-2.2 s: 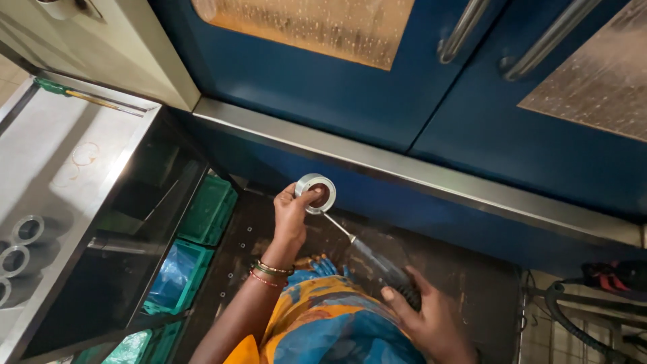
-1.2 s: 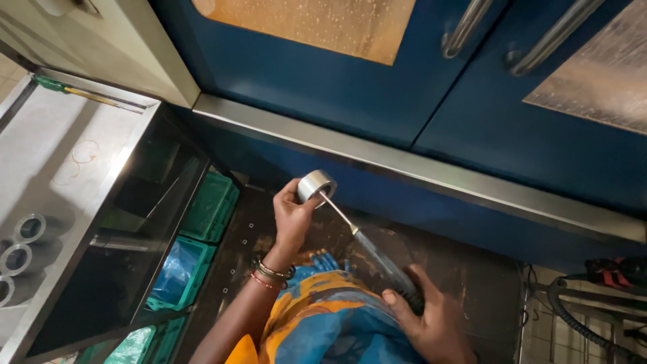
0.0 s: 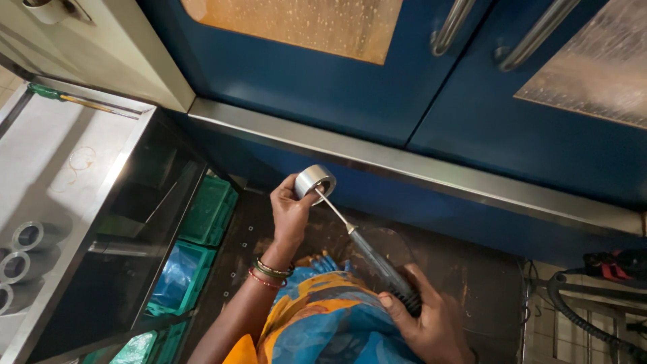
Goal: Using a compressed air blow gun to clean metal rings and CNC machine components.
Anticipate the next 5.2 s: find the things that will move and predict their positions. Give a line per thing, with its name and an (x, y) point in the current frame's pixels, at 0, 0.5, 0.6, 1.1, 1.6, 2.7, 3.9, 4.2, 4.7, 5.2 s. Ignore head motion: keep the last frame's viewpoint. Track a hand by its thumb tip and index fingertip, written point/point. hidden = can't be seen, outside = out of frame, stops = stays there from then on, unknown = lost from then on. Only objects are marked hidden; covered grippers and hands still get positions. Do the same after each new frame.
shiny metal ring: (314, 184) (307, 183) (307, 184) (302, 183) (304, 190) (298, 184) (300, 182) (301, 181) (299, 175) (306, 179)
left hand: (320, 189)/(315, 179) (309, 184)/(305, 174) (309, 184)/(306, 175) (305, 183)/(302, 174) (307, 191)/(303, 181) (303, 186)/(298, 178) (300, 183)/(297, 173) (301, 181)/(298, 170) (302, 175)/(296, 167) (310, 183)/(304, 174)
right hand: (382, 293)/(396, 272) (384, 289)/(401, 271) (384, 291)/(399, 271) (383, 288)/(401, 266) (386, 288)/(398, 264) (377, 306)/(390, 277) (384, 295)/(394, 278) (382, 292)/(395, 274) (375, 300)/(381, 281) (388, 300)/(396, 274)

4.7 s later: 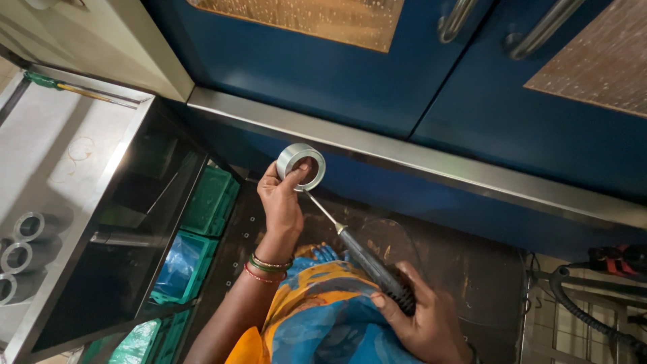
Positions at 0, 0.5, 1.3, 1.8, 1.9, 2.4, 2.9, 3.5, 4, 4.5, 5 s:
shiny metal ring: (300, 167) (308, 171) (298, 167) (301, 174) (302, 175) (301, 171) (308, 172) (308, 171) (320, 200) (295, 206) (278, 175)
black air blow gun with metal nozzle: (373, 264) (384, 257) (379, 263) (388, 258) (388, 258) (377, 267) (386, 260) (403, 259) (442, 256) (399, 271) (386, 233)
left hand: (304, 167)/(298, 158) (312, 175)/(306, 166) (302, 171)/(296, 161) (301, 174)/(298, 164) (302, 175)/(299, 164) (303, 170)/(298, 162) (314, 177)/(307, 170) (314, 171)/(308, 167) (321, 184)/(318, 178) (320, 179)/(328, 184) (284, 152)/(281, 156)
right hand: (377, 295)/(383, 274) (390, 295)/(399, 268) (385, 300)/(393, 271) (390, 294)/(401, 272) (389, 292)/(401, 269) (382, 298)/(389, 274) (395, 297)/(403, 271) (412, 298)/(422, 270) (461, 291)/(454, 280) (420, 292)/(420, 280) (400, 260)/(401, 266)

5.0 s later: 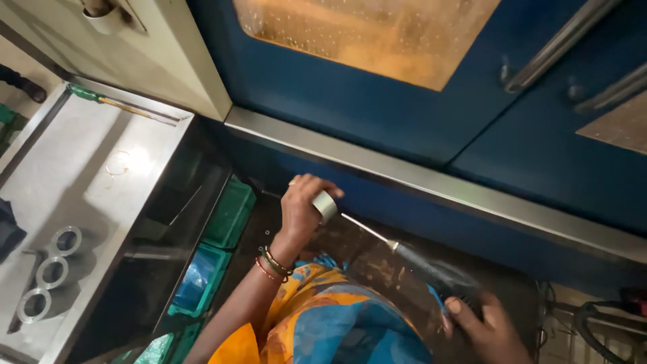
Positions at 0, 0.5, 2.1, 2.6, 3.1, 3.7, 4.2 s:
shiny metal ring: (323, 206) (294, 192) (300, 229) (155, 327) (104, 316) (107, 284) outside
black air blow gun with metal nozzle: (430, 270) (398, 270) hidden hidden hidden hidden hidden
shiny metal ring: (34, 305) (34, 305) (34, 305) (34, 305) (34, 305) (73, 281) outside
shiny metal ring: (53, 272) (53, 272) (53, 272) (53, 272) (53, 272) (76, 255) (62, 220)
shiny metal ring: (67, 241) (67, 241) (67, 241) (67, 241) (67, 241) (91, 228) (105, 215)
left hand: (331, 184)/(326, 186) (315, 172)/(321, 168) (301, 230)/(296, 221) (144, 290)/(140, 286) (87, 316)/(65, 310) (94, 283)/(88, 280) outside
right hand: (447, 301)/(444, 305) (417, 295)/(418, 304) unknown

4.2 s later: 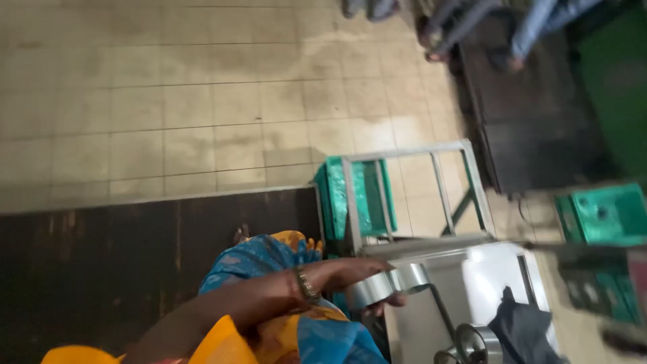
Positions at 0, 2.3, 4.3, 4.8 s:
shiny metal ring: (372, 289) outside hidden hidden
shiny metal ring: (409, 277) outside outside outside
left hand: (393, 275)/(403, 285) outside outside unknown

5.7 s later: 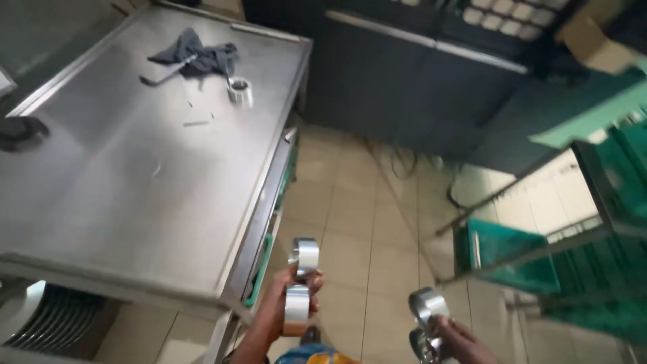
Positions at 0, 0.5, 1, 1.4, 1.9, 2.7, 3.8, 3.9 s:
shiny metal ring: (296, 304) (274, 172) (235, 159) (208, 151) (126, 142) hidden hidden hidden
shiny metal ring: (304, 257) (264, 133) (209, 126) (188, 113) (191, 115) hidden hidden hidden
shiny metal ring: (428, 306) (354, 131) (244, 105) (219, 112) (221, 106) hidden hidden hidden
shiny metal ring: (424, 345) (329, 202) (255, 89) (228, 95) (230, 90) hidden hidden hidden
left hand: (300, 260)/(318, 269) (263, 150)/(270, 151) (221, 155)/(210, 143) (190, 150)/(180, 130) (116, 138)/(107, 137) outside outside outside
right hand: (444, 317)/(431, 321) (362, 139)/(359, 147) (261, 116)/(253, 109) (236, 122)/(227, 113) (254, 96)/(244, 87) outside outside outside

